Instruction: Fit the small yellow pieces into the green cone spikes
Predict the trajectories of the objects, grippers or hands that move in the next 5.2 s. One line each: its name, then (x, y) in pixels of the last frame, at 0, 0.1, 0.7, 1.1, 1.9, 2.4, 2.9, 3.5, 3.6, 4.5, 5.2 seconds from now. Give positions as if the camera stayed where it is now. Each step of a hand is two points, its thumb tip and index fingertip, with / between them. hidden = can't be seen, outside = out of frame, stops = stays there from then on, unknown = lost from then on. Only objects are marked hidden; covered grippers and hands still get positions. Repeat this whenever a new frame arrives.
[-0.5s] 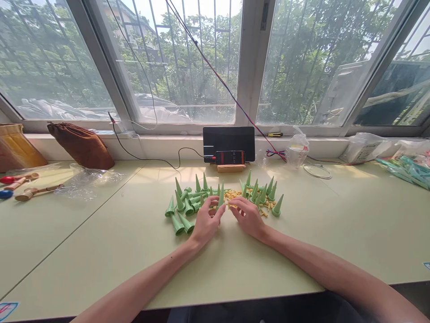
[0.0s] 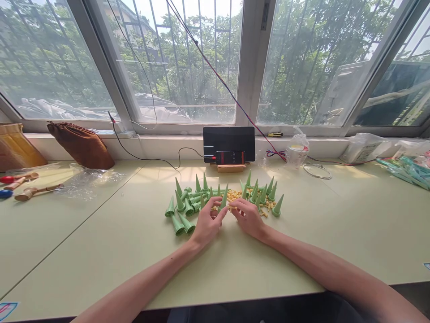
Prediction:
left hand: (228, 208)/(224, 202) (228, 208)/(224, 202) (228, 208)/(225, 202) (226, 206)/(222, 202) (228, 209)/(225, 203) (227, 207)/(224, 202) (227, 207)/(225, 202) (227, 208)/(227, 201) (227, 209)/(227, 201) (232, 219)/(228, 204) (230, 219)/(229, 207)

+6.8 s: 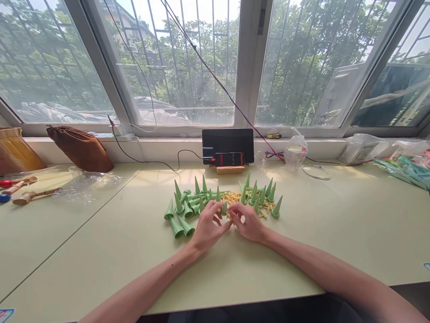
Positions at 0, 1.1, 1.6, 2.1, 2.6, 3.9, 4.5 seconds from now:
left hand: (231, 221)/(230, 208) (232, 218)/(228, 206) (216, 199)/(222, 207) (227, 208)/(223, 209) (228, 210)/(224, 209) (229, 211)/(220, 205) (226, 208)/(218, 205)
right hand: (231, 214)/(228, 214) (233, 209)/(231, 209) (234, 206)/(231, 206) (233, 207)/(230, 209) (233, 207)/(231, 209) (233, 208)/(232, 207) (231, 211)/(229, 205)

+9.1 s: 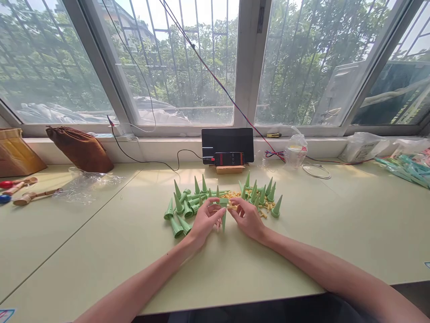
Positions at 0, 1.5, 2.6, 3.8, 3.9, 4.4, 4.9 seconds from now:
right hand: (230, 209)/(229, 203) (230, 210)/(230, 212) (230, 210)/(232, 215) (232, 207)/(233, 217) stops

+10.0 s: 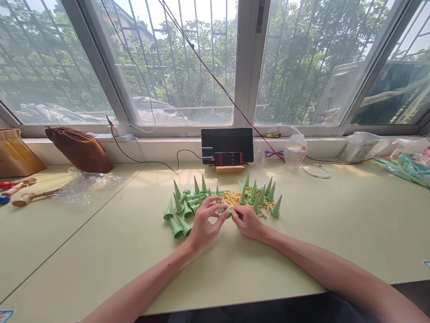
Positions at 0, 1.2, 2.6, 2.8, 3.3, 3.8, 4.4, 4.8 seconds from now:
left hand: (228, 212)/(231, 208) (228, 211)/(222, 201) (228, 212)/(226, 197) (229, 213)/(226, 198) (228, 214)/(228, 199) (226, 212)/(233, 203) (226, 212)/(229, 200) (225, 204)/(221, 205)

